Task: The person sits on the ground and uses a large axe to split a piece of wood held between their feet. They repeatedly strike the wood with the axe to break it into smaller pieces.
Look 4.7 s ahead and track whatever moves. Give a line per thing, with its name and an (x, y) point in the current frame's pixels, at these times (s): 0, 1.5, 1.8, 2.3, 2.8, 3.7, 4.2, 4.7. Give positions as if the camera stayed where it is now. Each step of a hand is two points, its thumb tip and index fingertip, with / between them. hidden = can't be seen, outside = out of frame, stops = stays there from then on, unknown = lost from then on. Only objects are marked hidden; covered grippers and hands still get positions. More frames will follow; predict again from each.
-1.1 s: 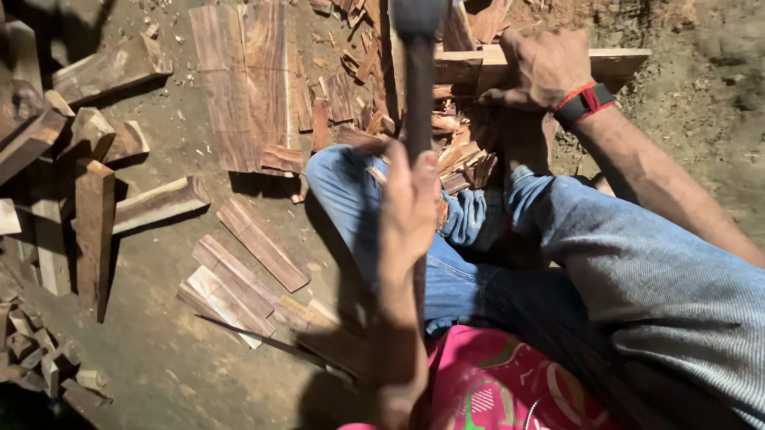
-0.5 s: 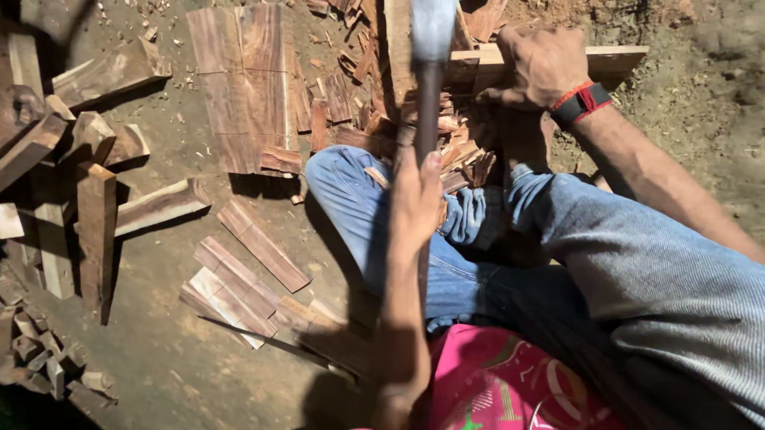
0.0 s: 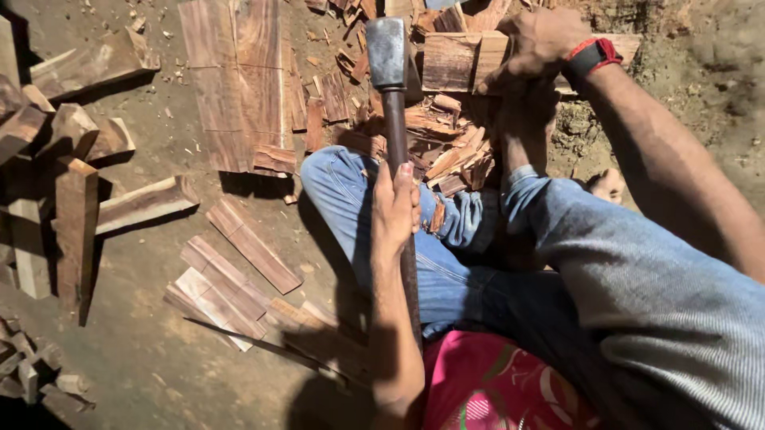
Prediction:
axe with dark handle: (398, 155) (424, 143) (383, 126) (392, 118) (361, 112) (432, 126) (429, 142) (432, 144)
left hand: (408, 166)/(412, 168) (439, 136)/(437, 138) (405, 150)/(415, 141) (412, 149)/(419, 155) (385, 145)/(397, 145) (445, 140)/(445, 150) (441, 134)/(443, 147) (443, 135)/(446, 141)
right hand: (506, 69)/(514, 25) (501, 89)/(511, 45) (505, 94)/(517, 48) (506, 94)/(516, 45) (503, 99)/(513, 46) (500, 94)/(507, 42) (501, 97)/(508, 40) (497, 91)/(511, 41)

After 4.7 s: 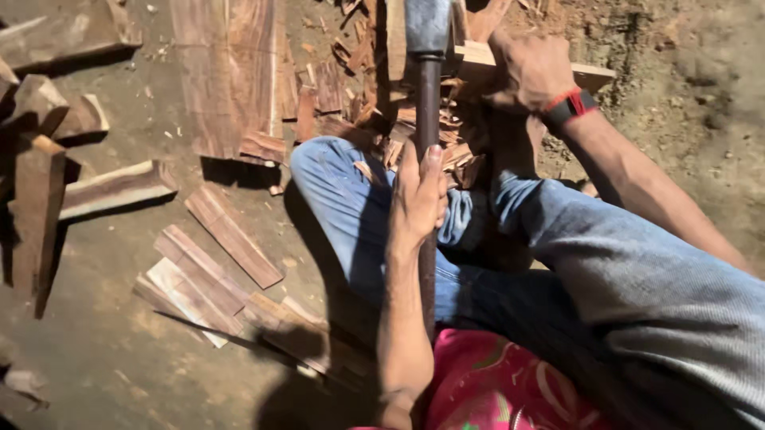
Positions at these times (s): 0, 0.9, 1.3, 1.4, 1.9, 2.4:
axe with dark handle: (428, 141) (349, 103) (403, 112) (379, 104) (364, 107) (412, 131)
left hand: (440, 132)/(442, 138) (371, 140)/(385, 144) (414, 143)/(417, 154) (395, 150)/(400, 159) (373, 141)/(385, 138) (423, 151)/(426, 149)

